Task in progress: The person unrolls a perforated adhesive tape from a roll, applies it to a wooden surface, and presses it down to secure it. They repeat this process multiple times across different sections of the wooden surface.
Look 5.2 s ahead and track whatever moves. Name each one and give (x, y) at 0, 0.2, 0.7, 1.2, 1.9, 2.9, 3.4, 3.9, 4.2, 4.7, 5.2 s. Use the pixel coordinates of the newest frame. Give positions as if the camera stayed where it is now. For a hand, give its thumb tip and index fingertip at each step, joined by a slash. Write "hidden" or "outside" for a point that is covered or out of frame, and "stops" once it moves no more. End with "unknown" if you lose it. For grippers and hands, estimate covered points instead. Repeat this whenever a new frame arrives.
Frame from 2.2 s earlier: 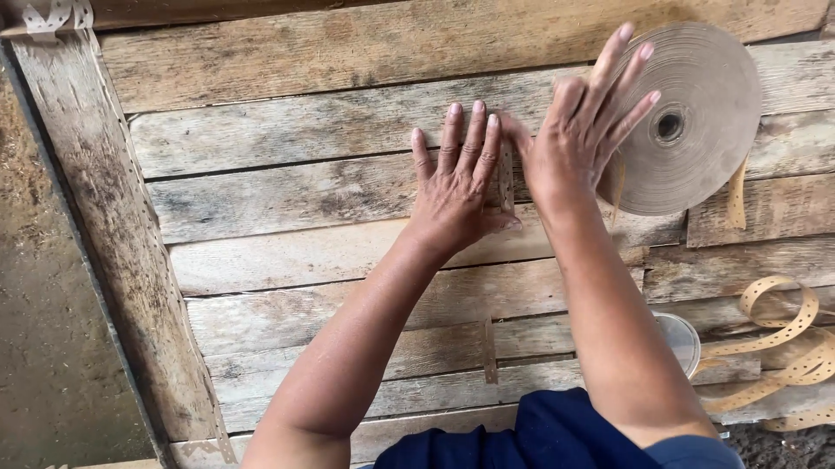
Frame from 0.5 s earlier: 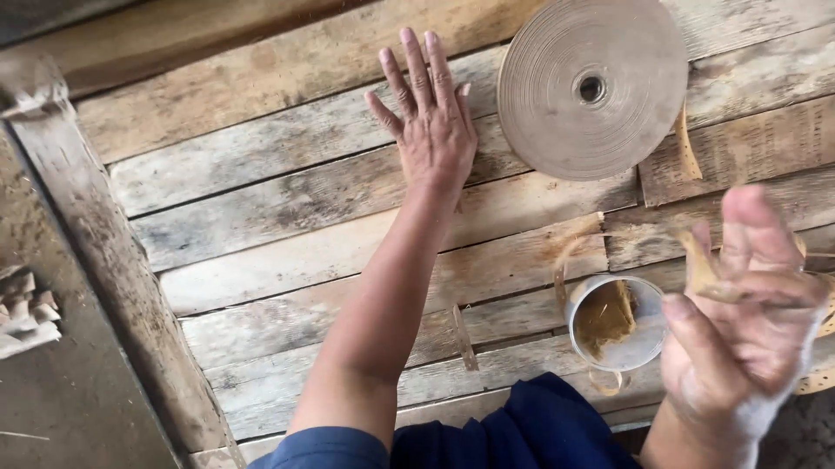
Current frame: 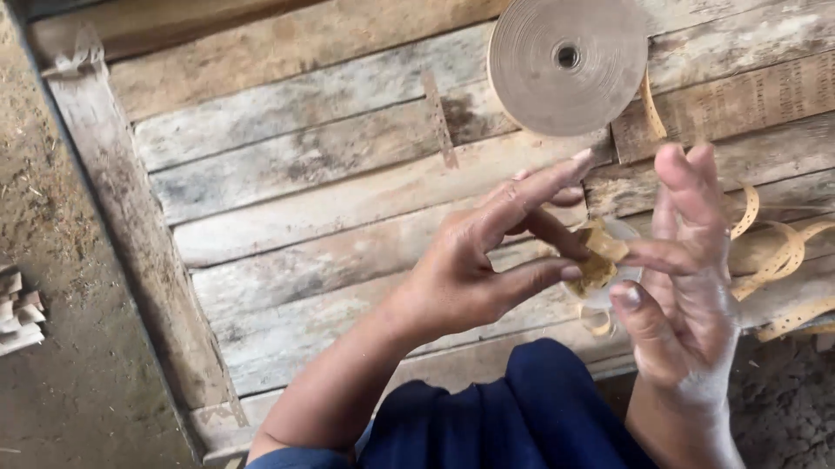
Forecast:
clear plastic cup with sponge: (605, 264) (605, 264) (605, 264) (605, 264) (605, 264) (605, 264) (605, 264) (605, 264) (588, 274) (578, 220) (821, 145)
long perforated tape strip: (776, 258) (764, 343) outside outside (734, 321) (722, 285) (746, 311) outside outside outside outside
left hand: (579, 275)/(577, 160) (554, 346)/(554, 256) outside outside (456, 365)/(443, 342) (480, 381)/(493, 348) (483, 397)/(495, 354) (547, 342)/(537, 308) (554, 297)/(545, 259) (547, 248)/(536, 208) (828, 154)/(798, 109)
right hand: (621, 286)/(619, 266) (599, 355)/(599, 347) outside (600, 468)/(585, 458) (507, 373)/(506, 377) (495, 359)/(501, 371) (569, 369)/(565, 355) outside outside outside outside

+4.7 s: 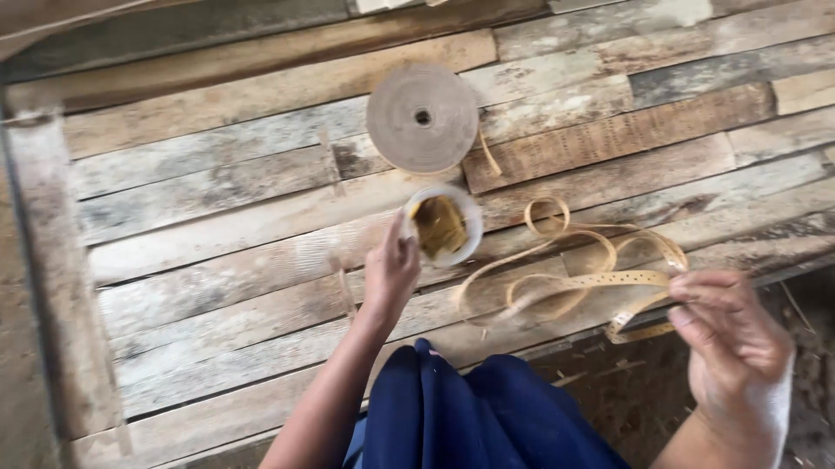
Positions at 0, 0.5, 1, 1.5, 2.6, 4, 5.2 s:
large roll of brown tape: (421, 117) (421, 117) (432, 108) (429, 104) (258, 165) stops
clear plastic cup with sponge: (442, 225) (619, 163) (643, 134) stops
long perforated tape strip: (587, 274) (653, 246) (661, 216) (525, 222) (576, 181) (619, 221) (616, 233)
left hand: (412, 241)/(403, 212) (598, 169)/(579, 142) (427, 118)/(376, 95) (423, 103)/(366, 66) (563, 215)/(558, 227) (641, 141)/(650, 168) (492, 196)/(490, 196)
right hand: (674, 316)/(682, 297) (651, 296)/(634, 282) (539, 198)/(523, 186) (491, 144)/(491, 131) (607, 129)/(604, 112) (599, 212)/(585, 176) (528, 263)/(522, 263)

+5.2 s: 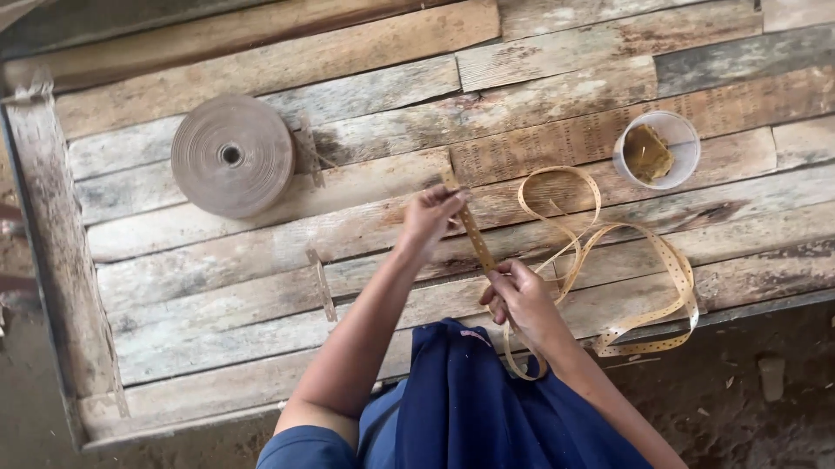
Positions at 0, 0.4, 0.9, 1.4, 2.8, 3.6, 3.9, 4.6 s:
long perforated tape strip: (590, 250) (579, 233) (570, 231) (570, 234) (568, 231) (568, 232) (565, 230) (560, 230)
left hand: (463, 198)/(462, 198) (434, 172)/(431, 166) (422, 188)/(430, 176) (423, 179)/(422, 177) (421, 188)/(419, 186) (411, 186)/(413, 181) (394, 211)/(393, 206) (398, 217)/(399, 211)
right hand: (491, 274)/(488, 272) (461, 248)/(462, 250) (451, 261)/(453, 265) (450, 261)/(451, 266) (446, 260)/(448, 265) (443, 262)/(455, 257) (438, 247)/(440, 229) (438, 244)/(424, 214)

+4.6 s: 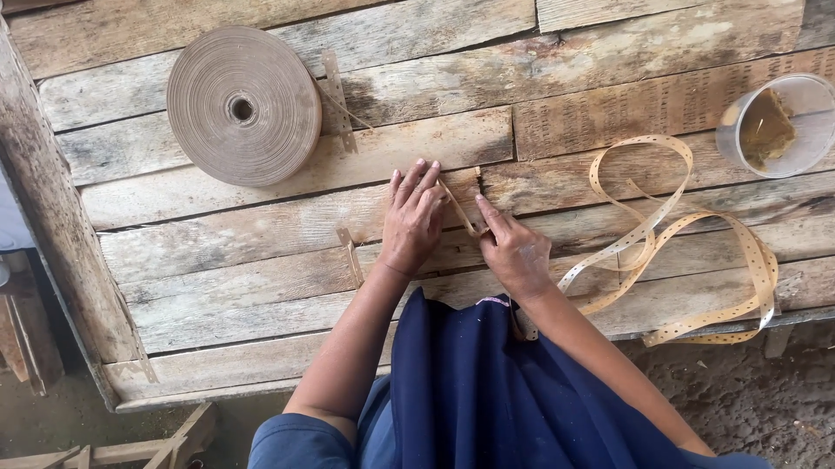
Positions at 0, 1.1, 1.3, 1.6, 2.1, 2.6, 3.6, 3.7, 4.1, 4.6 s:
left hand: (445, 200)/(447, 192) (484, 156)/(473, 152) (484, 156)/(477, 150) (478, 160)/(476, 150) (478, 151)/(463, 130) (480, 161)/(486, 154) (495, 211)/(487, 153) (495, 210)/(492, 153) (500, 224)/(498, 180) (496, 245)/(496, 179)
right hand: (489, 232)/(477, 197) (500, 256)/(492, 264) (494, 255)/(489, 267) (498, 256)/(494, 268) (495, 253)/(491, 265) (495, 251)/(490, 266) (493, 248)/(488, 268) (493, 250)/(489, 270) (491, 248)/(487, 270) (474, 266)/(482, 277)

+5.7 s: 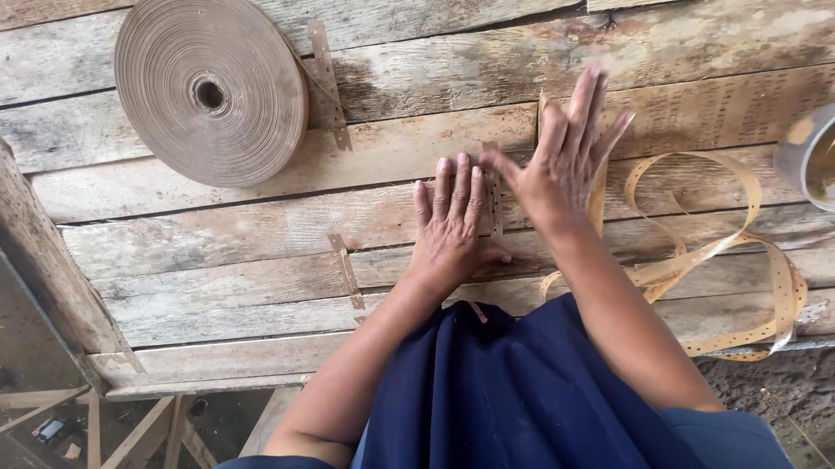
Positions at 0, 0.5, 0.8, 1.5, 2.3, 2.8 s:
long perforated tape strip: (705, 250) (693, 269) (699, 295) (734, 468) (771, 423) (805, 389)
left hand: (506, 264)/(476, 172) (499, 275)/(496, 177) (506, 275)/(503, 195) outside (614, 383)/(609, 377) (669, 348)/(661, 336)
right hand: (478, 158)/(546, 97) (487, 244)/(531, 194) (509, 265)/(519, 250) (553, 429)/(567, 432) outside (663, 384)/(652, 336)

